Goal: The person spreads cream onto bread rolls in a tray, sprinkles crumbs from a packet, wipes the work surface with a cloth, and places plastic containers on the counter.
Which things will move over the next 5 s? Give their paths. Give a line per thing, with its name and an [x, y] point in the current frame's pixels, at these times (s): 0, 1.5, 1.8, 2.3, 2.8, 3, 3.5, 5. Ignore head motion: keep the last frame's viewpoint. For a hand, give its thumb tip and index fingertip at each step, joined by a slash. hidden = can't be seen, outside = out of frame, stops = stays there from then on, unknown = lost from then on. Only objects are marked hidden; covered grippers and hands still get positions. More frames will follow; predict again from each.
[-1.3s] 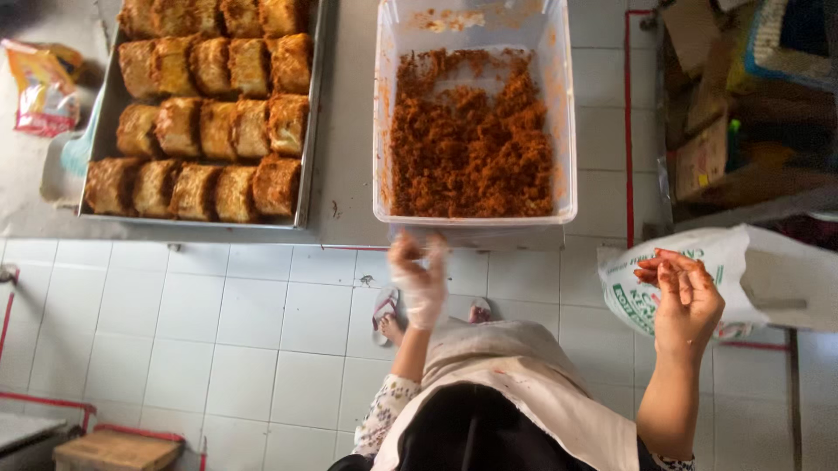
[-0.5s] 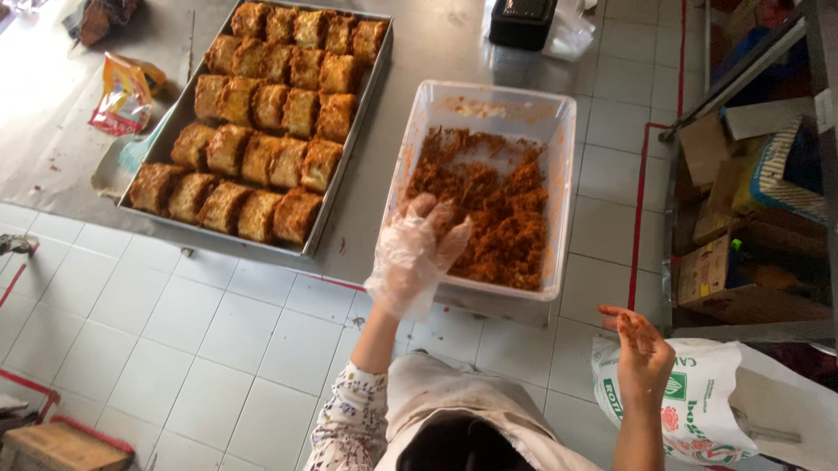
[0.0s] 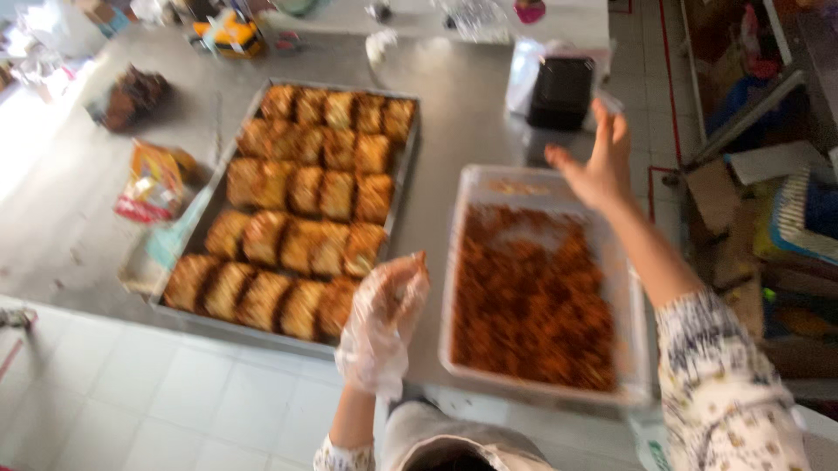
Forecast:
stack of black plastic containers: [560, 92] [506, 94] [482, 109] [488, 134] [499, 148] stops
yellow and red mayonnaise pouch: [155, 181] [155, 181] [155, 181] [155, 181] [155, 181] [155, 181] [155, 181] [143, 168]
left hand: [423, 283]/[418, 264] [311, 215]/[326, 217] [304, 215]/[320, 218] [304, 227]/[318, 230] [277, 205]/[294, 205] [284, 212]/[297, 218] [276, 219]/[292, 222] [41, 188]/[40, 176]
right hand: [547, 150]/[598, 101] [478, 102]/[522, 73] [454, 108]/[511, 85] [456, 111]/[504, 77] [524, 128]/[580, 87] [527, 136]/[583, 99] [508, 135]/[554, 93] [163, 162]/[152, 162]

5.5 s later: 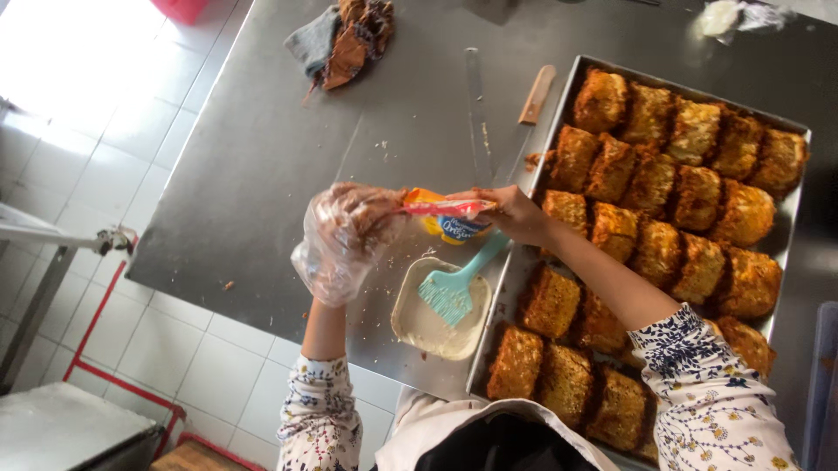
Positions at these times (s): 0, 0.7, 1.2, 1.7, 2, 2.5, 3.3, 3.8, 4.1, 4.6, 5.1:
yellow and red mayonnaise pouch: [448, 215] [474, 219] [474, 217] [471, 215] [467, 213] [454, 181] [458, 178] [462, 170] [462, 164] [465, 169] [458, 170]
left hand: [407, 216]/[396, 200] [436, 188]/[426, 154] [431, 181]/[440, 178] [435, 173]/[436, 164] [425, 167]/[428, 162] [474, 226]/[415, 159] [451, 217]/[450, 201] [440, 223]/[435, 213] [440, 234]/[436, 221] [443, 227]/[431, 212] [435, 236]/[430, 223]
right hand: [471, 214]/[453, 198] [460, 187]/[463, 178] [427, 172]/[441, 153] [465, 183]/[474, 174] [470, 184]/[483, 184] [463, 166]/[462, 175] [443, 182]/[449, 192] [441, 183]/[446, 202] [443, 180]/[447, 200] [445, 177]/[447, 194] [439, 184]/[441, 202]

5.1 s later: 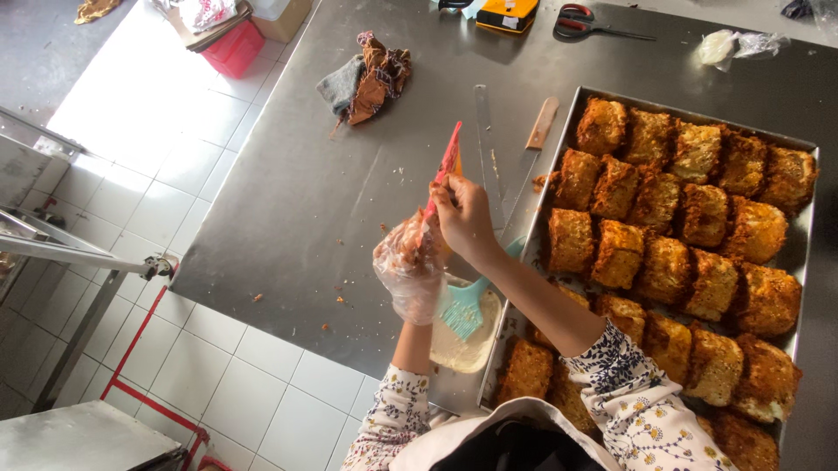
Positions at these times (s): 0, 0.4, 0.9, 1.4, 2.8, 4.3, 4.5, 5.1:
yellow and red mayonnaise pouch: [448, 170] [450, 168] [448, 174] [452, 179] [461, 194] [457, 203] [456, 207] [426, 201]
left hand: [430, 233]/[425, 220] [441, 240]/[436, 230] [440, 212]/[437, 210] [442, 222]/[441, 218] [429, 245]/[426, 227] [445, 321]/[385, 259] [437, 315]/[398, 249] [372, 251]/[360, 235]
right hand: [435, 188]/[437, 203] [437, 183]/[437, 203] [430, 194]/[437, 203] [434, 195]/[443, 214] [455, 187]/[459, 208] [461, 178]/[469, 196] [457, 182]/[467, 202] [438, 325]/[439, 303]

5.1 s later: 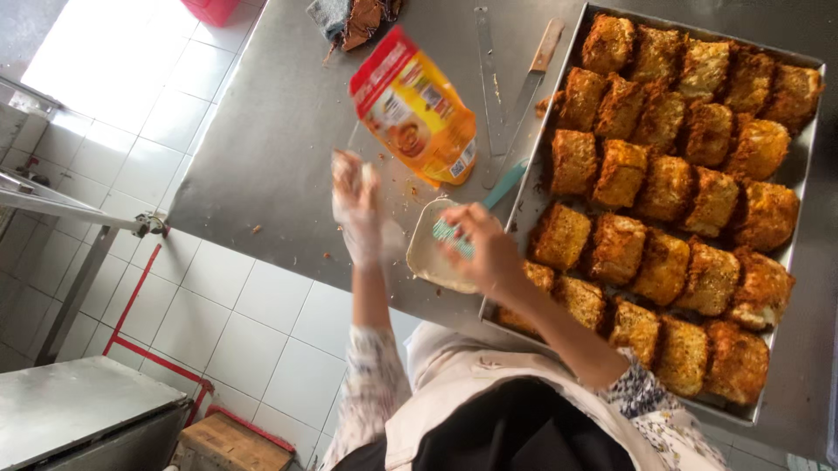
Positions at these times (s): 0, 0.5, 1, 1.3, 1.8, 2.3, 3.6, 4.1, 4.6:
yellow and red mayonnaise pouch: [415, 111] [415, 111] [415, 111] [415, 111] [415, 111] [415, 111] [445, 133] outside outside
left hand: [370, 175]/[358, 161] [374, 158]/[360, 141] [470, 227]/[465, 197] [543, 281]/[551, 261] [820, 276]/[826, 264] [434, 239]/[415, 226] [429, 153]/[426, 113] [334, 197]/[325, 167] [326, 235]/[329, 222]
right hand: [440, 243]/[440, 220] [426, 268]/[436, 241] [470, 202]/[481, 199] [594, 188]/[601, 187] outside outside [456, 70]/[460, 62] outside outside

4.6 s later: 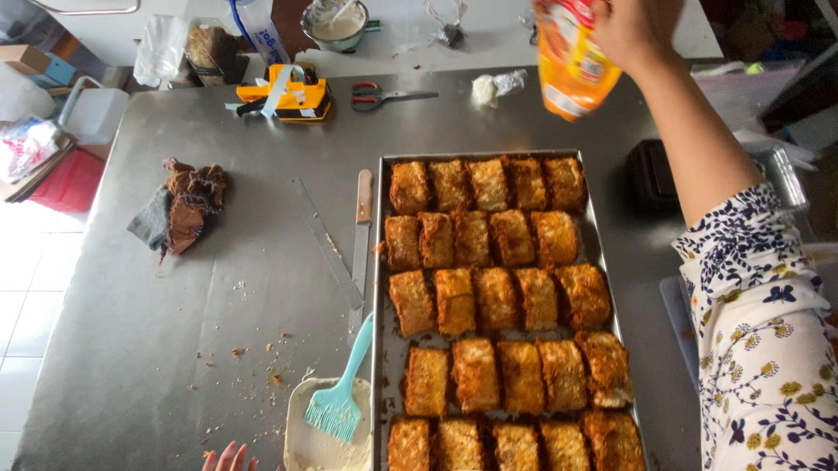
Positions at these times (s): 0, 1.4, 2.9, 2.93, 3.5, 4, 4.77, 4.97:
yellow and red mayonnaise pouch: [576, 55] [588, 146] [584, 165] stops
shallow cream tub: [327, 425] [327, 425] [275, 390] [273, 383] [462, 104] [487, 130] [483, 123] [483, 123]
turquoise pastry brush: [340, 395] [340, 395] [297, 370] [296, 363] [493, 110] [510, 137] [506, 144] [506, 144]
thin metal ruler: [327, 239] [327, 239] [327, 239] [327, 239] [327, 239] [327, 239] [343, 221] [342, 213]
left hand: [201, 451]/[207, 428] [242, 462]/[239, 440] [267, 431]/[256, 418] [262, 425]/[252, 411] [430, 123]/[427, 116] [459, 117]/[446, 127] [368, 236]/[330, 223] [352, 226]/[331, 220]
right hand: [611, 5]/[614, 6] [608, 191]/[608, 182] [340, 323]/[322, 305] [342, 318]/[325, 298] [705, 318]/[693, 285] [713, 355]/[684, 358] [690, 353]/[689, 330] [720, 364]/[714, 344]

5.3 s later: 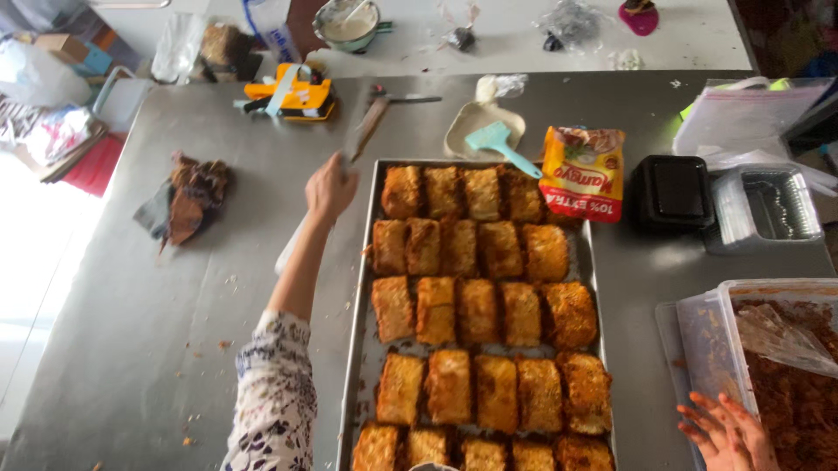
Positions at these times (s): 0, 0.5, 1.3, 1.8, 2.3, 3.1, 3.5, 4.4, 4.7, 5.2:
wooden-handled knife: [354, 154] [504, 142] [494, 136] hidden hidden hidden hidden hidden hidden hidden
thin metal ruler: [321, 203] [371, 180] [450, 144] hidden hidden hidden hidden hidden hidden hidden
brown patterned cloth: [196, 196] [196, 196] [183, 194] [32, 207] [161, 301] [89, 441] [220, 448] [178, 354] [228, 374] [237, 319]
left hand: [356, 173]/[345, 161] [496, 140]/[488, 130] [174, 224]/[169, 219] outside [134, 288]/[146, 275] [129, 466]/[119, 416] [231, 444]/[238, 406] [196, 367]/[197, 334] [215, 364]/[217, 349] [250, 313]/[256, 293]

